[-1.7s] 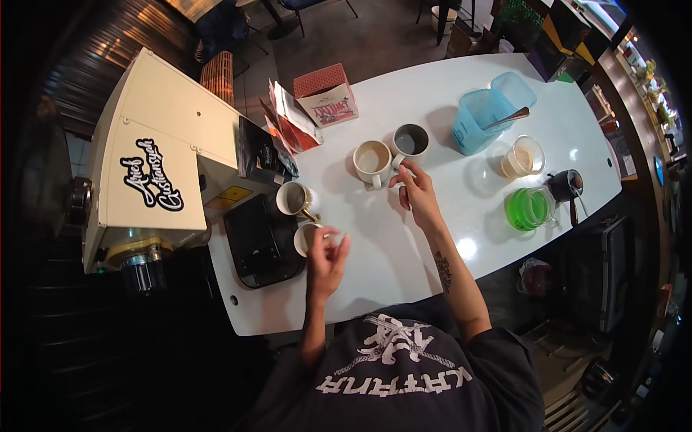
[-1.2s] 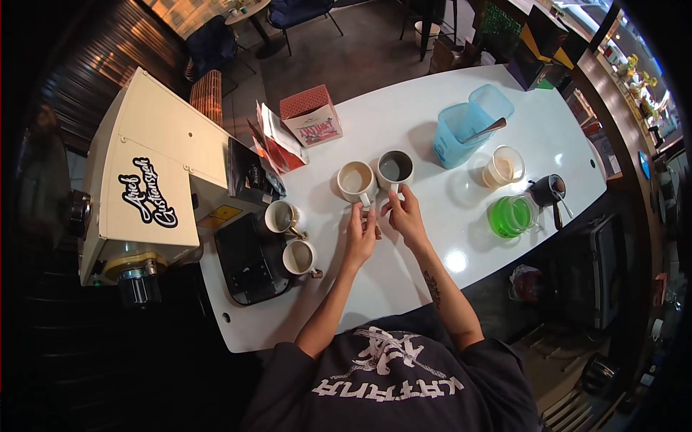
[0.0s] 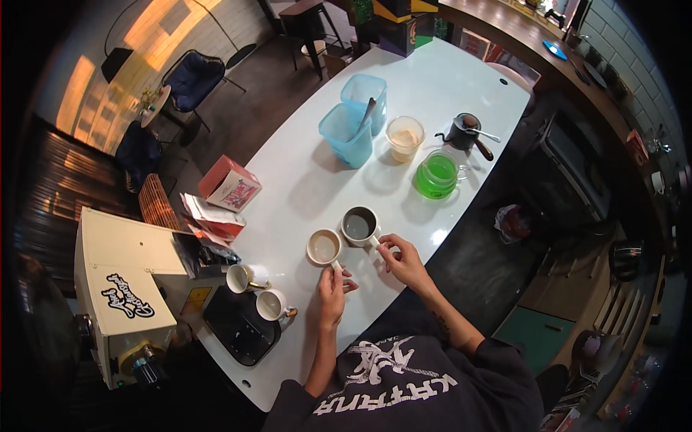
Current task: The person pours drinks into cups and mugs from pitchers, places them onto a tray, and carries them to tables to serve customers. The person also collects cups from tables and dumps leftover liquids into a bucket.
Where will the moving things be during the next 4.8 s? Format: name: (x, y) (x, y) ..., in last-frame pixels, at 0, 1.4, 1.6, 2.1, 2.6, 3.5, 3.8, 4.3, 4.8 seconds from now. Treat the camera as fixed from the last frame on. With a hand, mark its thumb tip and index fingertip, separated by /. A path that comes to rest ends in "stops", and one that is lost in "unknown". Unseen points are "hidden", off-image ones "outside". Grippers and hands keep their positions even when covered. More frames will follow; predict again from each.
white mug with dark interior: (360, 227) (488, 318) (536, 346) (586, 353) (613, 312) (612, 309) (614, 306) (615, 301) (616, 295)
clear plastic tea pitcher: hidden (597, 352) (597, 352) (597, 352) (597, 352) (600, 348) (608, 341) (618, 328) (619, 322)
left hand: (337, 269)/(344, 269) (467, 300)/(495, 291) (525, 325)/(544, 319) (594, 337)/(596, 344) (620, 296)/(621, 307) (617, 296)/(616, 307) (617, 294)/(617, 304) (617, 289)/(617, 299) (618, 285)/(618, 294)
right hand: (380, 247)/(379, 245) (503, 335)/(493, 347) (540, 366)/(530, 374) (583, 389)/(582, 385) (596, 380)/(592, 377) (606, 368)/(597, 372) (616, 358)/(608, 363) (629, 343)/(621, 350) (630, 337)/(621, 346)

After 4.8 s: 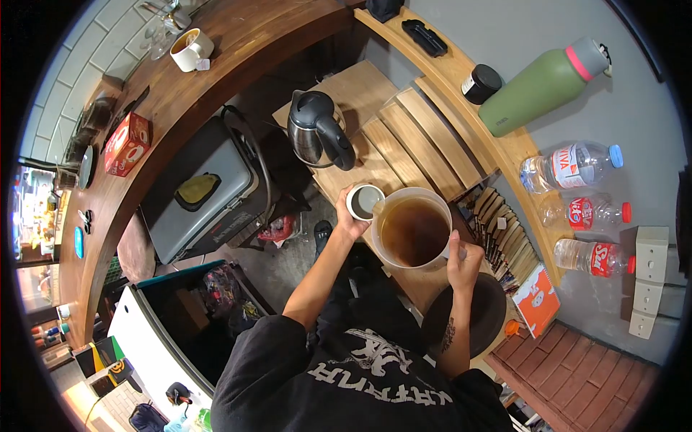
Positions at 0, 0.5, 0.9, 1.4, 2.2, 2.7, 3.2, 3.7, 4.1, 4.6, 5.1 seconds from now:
white mug with dark interior: (365, 202) (360, 203) (360, 201) (359, 201) (359, 201) (359, 202) (361, 202) (360, 203) (361, 203) (370, 210) (376, 222)
clear plastic tea pitcher: (412, 229) (406, 226) (406, 225) (407, 224) (407, 222) (407, 223) (407, 223) (406, 223) (408, 225) (427, 236) (448, 249)
left hand: (351, 185)/(369, 186) (347, 186)/(366, 185) (345, 185)/(364, 186) (343, 186)/(363, 186) (345, 187)/(359, 186) (347, 188)/(361, 187) (348, 188)/(363, 188) (347, 189)/(363, 188) (348, 188)/(364, 189) (359, 195)/(378, 199) (364, 203)/(395, 210)
right hand: (455, 232)/(457, 257) (448, 225)/(451, 250) (448, 225)/(451, 249) (448, 222)/(451, 247) (449, 222)/(451, 246) (450, 221)/(452, 245) (448, 224)/(446, 241) (447, 222)/(451, 245) (449, 223)/(452, 247) (472, 242)/(468, 261) (486, 264)/(475, 277)

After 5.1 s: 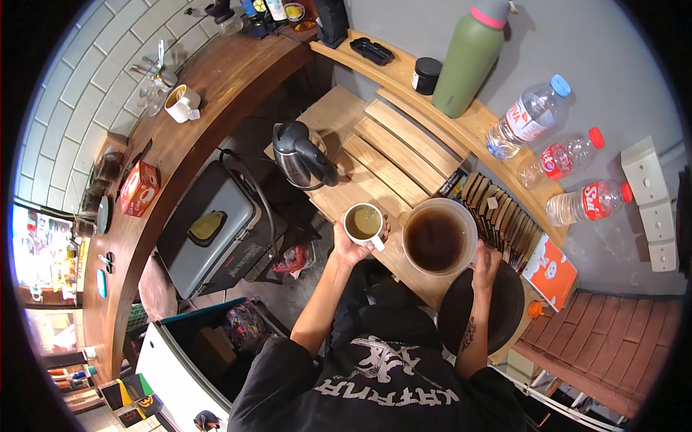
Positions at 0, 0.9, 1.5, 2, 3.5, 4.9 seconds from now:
white mug with dark interior: (363, 224) (373, 283) (400, 379) (427, 393) (494, 320) (419, 388)
round dark serving tray: (481, 309) (481, 309) (481, 309) (481, 309) (479, 308) (416, 382)
left hand: (350, 209)/(378, 209) (357, 266)/(391, 264) (382, 362)/(403, 361) (406, 373)/(429, 374) (448, 324)/(440, 324) (385, 422)/(398, 416)
right hand: (479, 242)/(473, 258) (499, 260)/(499, 257) (397, 401)/(414, 371) (423, 413)/(452, 385) (488, 329)/(505, 310) (451, 346)/(448, 338)

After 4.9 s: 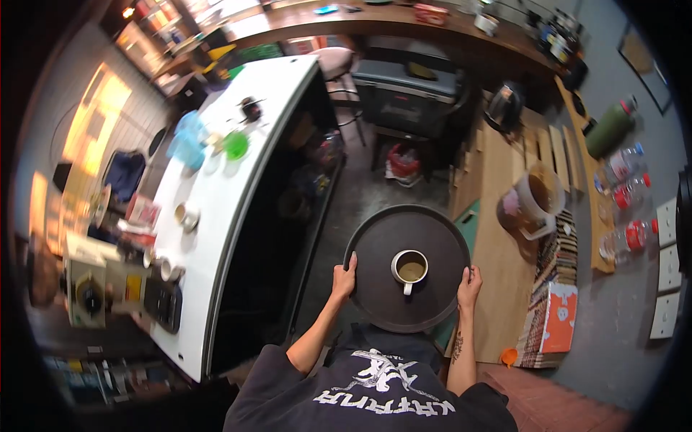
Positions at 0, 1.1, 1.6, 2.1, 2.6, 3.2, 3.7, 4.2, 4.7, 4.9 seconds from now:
white mug with dark interior: (410, 268) (215, 393) (185, 405) (168, 399) (142, 390) (112, 341) (98, 294) (92, 255) (94, 230) (91, 225)
round dark serving tray: (408, 268) (209, 399) (181, 406) (164, 399) (139, 391) (109, 340) (95, 293) (89, 255) (91, 229) (88, 224)
left hand: (354, 254)/(359, 272) (206, 424)/(217, 423) outside/(194, 431) (165, 421)/(169, 420) (139, 404)/(143, 402) (109, 352)/(112, 351) (93, 302)/(97, 302) (89, 264)/(91, 267) (90, 246)/(95, 249) (86, 240)/(92, 242)
right hand: (466, 269)/(467, 266) (209, 347)/(219, 345) (168, 363)/(176, 360) (158, 365)/(167, 356) (137, 365)/(141, 366) (112, 319)/(115, 322) (100, 277)/(102, 280) (94, 239)/(96, 242) (95, 210)/(97, 212) (92, 207)/(94, 208)

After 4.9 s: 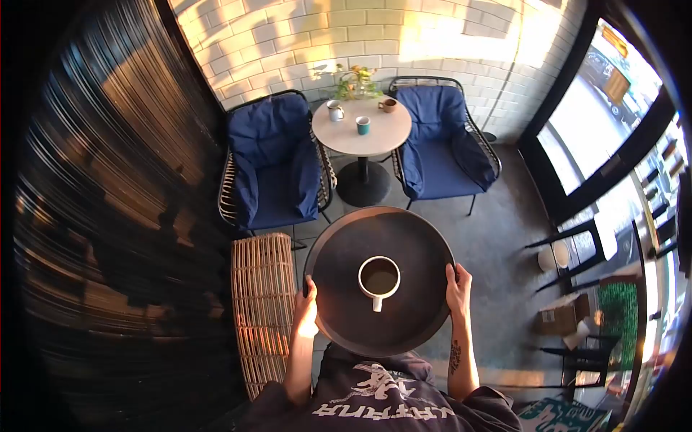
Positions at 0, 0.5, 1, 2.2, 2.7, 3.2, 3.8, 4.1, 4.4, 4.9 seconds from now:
white mug with dark interior: (378, 278) (344, 178) (325, 162) (335, 167) (340, 135) (364, 117) (363, 125) stops
round dark serving tray: (379, 281) (345, 172) (329, 151) (336, 156) (343, 153) (325, 178) (337, 172) (336, 169) (339, 164) (386, 151)
small teal cup with white interior: (363, 125) (363, 125) (363, 125) (363, 125) (363, 125) (363, 125) (363, 125) (363, 125) (387, 115) (406, 109)
left hand: (309, 277)/(316, 279) (292, 183)/(292, 195) (286, 157)/(289, 168) (300, 159)/(302, 172) (309, 158)/(311, 169) (291, 180)/(294, 195) (302, 173)/(305, 189) (301, 171)/(306, 184) (302, 162)/(303, 177) (345, 140)/(348, 150)
right hand: (448, 263)/(448, 276) (406, 143)/(394, 152) (361, 129)/(372, 117) (383, 112)/(393, 105) (342, 135)/(340, 120) (360, 117)/(364, 104) (360, 123)/(369, 113) (382, 116)/(393, 110) (381, 116)/(389, 111) (399, 108)/(408, 97)

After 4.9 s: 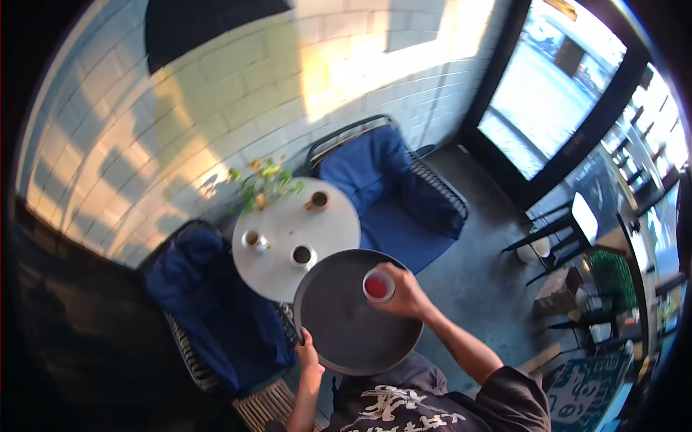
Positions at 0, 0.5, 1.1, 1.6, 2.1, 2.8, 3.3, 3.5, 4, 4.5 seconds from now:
round dark serving tray: (358, 312) (494, 308) (567, 293) (552, 240) (531, 251) (533, 260) (535, 253) (551, 247) (594, 316) (575, 412)
small teal cup with white interior: (378, 286) (521, 324) (582, 289) (591, 232) (556, 246) (558, 247) (560, 247) (579, 247) (618, 312) (579, 414)
left hand: (303, 328)/(310, 327) (456, 287)/(451, 291) (556, 268)/(544, 273) (540, 221)/(535, 229) (520, 237)/(515, 244) (521, 250)/(516, 258) (524, 240)/(519, 248) (539, 230)/(536, 238) (597, 283)/(589, 287) (597, 380)/(588, 384)
right hand: (371, 300)/(376, 270) (505, 333)/(522, 312) (572, 292)/(580, 282) (584, 234)/(589, 230) (551, 246)/(556, 248) (548, 246)/(552, 246) (556, 247)/(559, 248) (573, 248)/(576, 249) (613, 307)/(617, 314) (589, 429)/outside

